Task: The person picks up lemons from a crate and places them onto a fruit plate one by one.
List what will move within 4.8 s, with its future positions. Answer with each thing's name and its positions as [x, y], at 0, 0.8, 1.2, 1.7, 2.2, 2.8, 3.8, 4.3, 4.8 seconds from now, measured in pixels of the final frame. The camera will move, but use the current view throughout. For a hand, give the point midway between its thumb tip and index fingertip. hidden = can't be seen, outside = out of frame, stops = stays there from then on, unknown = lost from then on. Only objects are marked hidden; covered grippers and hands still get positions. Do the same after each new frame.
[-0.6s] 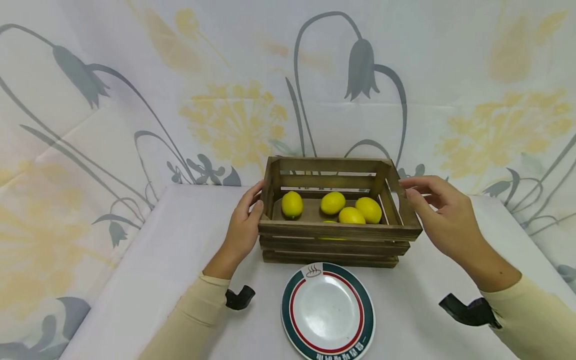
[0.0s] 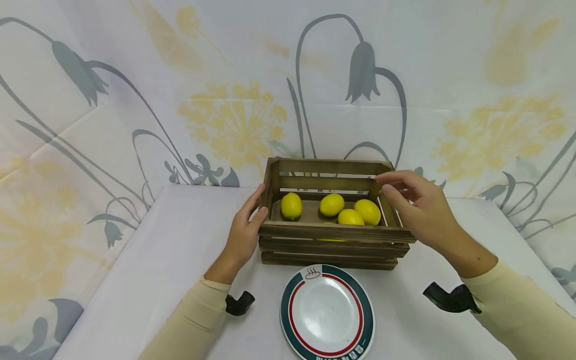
right hand: [381, 184] [350, 183] [341, 184] [332, 188] [326, 196] [326, 211] [326, 223] [331, 227] [330, 227]

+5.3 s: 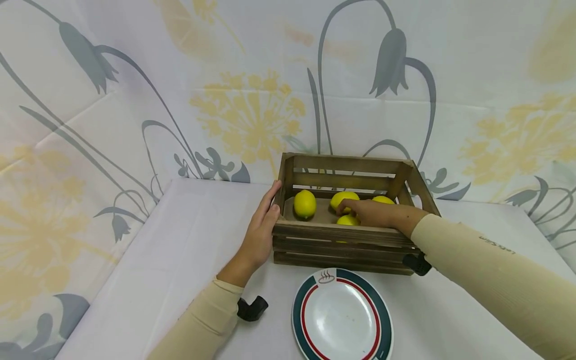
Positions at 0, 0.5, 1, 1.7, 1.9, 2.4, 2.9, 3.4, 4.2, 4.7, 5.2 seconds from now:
yellow lemon: [347, 224] [344, 220] [341, 215] [341, 213] [341, 212] [342, 212] [342, 211] [342, 208] [342, 197] [342, 193] [352, 178]
right hand: [346, 223] [341, 220] [339, 214] [338, 211] [338, 211] [339, 211] [339, 210] [339, 205] [340, 195] [341, 189] [353, 178]

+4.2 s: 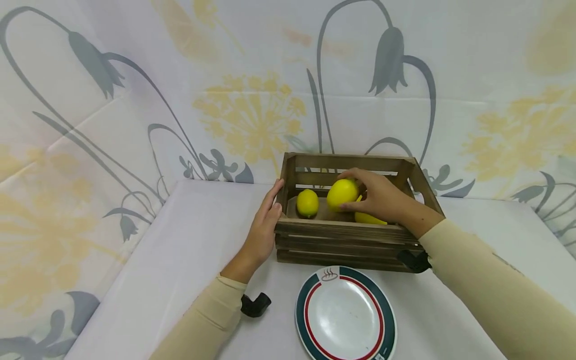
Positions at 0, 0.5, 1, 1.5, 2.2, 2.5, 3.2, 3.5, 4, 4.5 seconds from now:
yellow lemon: [343, 195] [343, 191] [352, 175] [360, 200] [365, 240] [360, 256] [345, 271] [344, 274] [341, 280] [340, 283]
right hand: [341, 193] [342, 187] [353, 176] [361, 200] [368, 242] [360, 256] [340, 273] [340, 277] [337, 280] [337, 282]

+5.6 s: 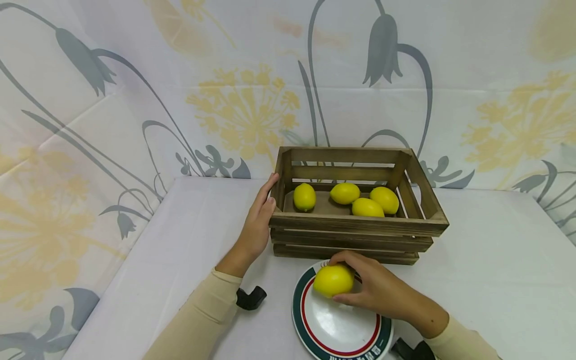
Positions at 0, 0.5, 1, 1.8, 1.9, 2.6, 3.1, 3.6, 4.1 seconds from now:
yellow lemon: [334, 281] [333, 284] [334, 292] [329, 317] stops
right hand: [331, 281] [330, 284] [329, 286] [370, 220] [373, 207] [360, 182] [359, 183] [359, 191] [360, 199]

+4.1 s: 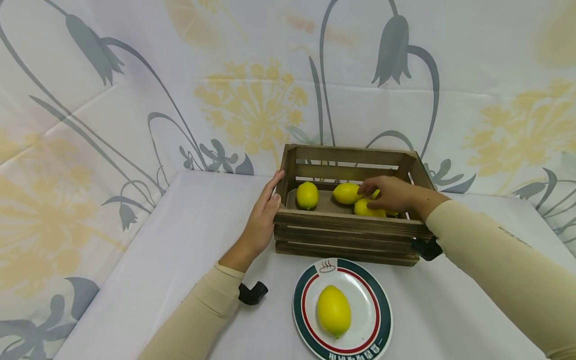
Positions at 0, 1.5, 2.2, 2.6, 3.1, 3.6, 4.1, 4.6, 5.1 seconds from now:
yellow lemon: [369, 208] [365, 210] [359, 207] [357, 205] [355, 202] [355, 188] [356, 180] [345, 201] [343, 236]
right hand: [363, 200] [360, 211] [356, 209] [355, 203] [353, 199] [355, 187] [357, 180] [349, 203] [348, 237]

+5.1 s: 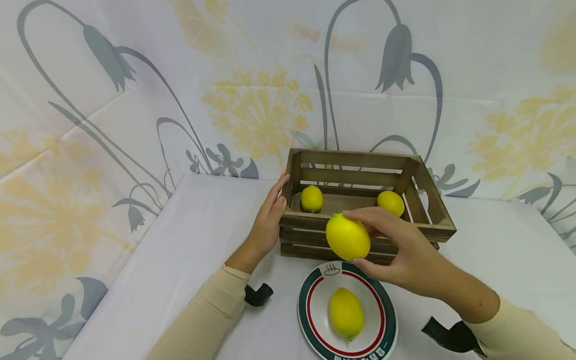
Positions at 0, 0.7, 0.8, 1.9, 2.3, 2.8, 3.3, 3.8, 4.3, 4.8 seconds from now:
yellow lemon: [347, 237] [353, 265] [354, 267] [358, 277] stops
right hand: [352, 239] [356, 265] [357, 266] [357, 274] [356, 275] [357, 278] [355, 280] [354, 279] [354, 279] [362, 270]

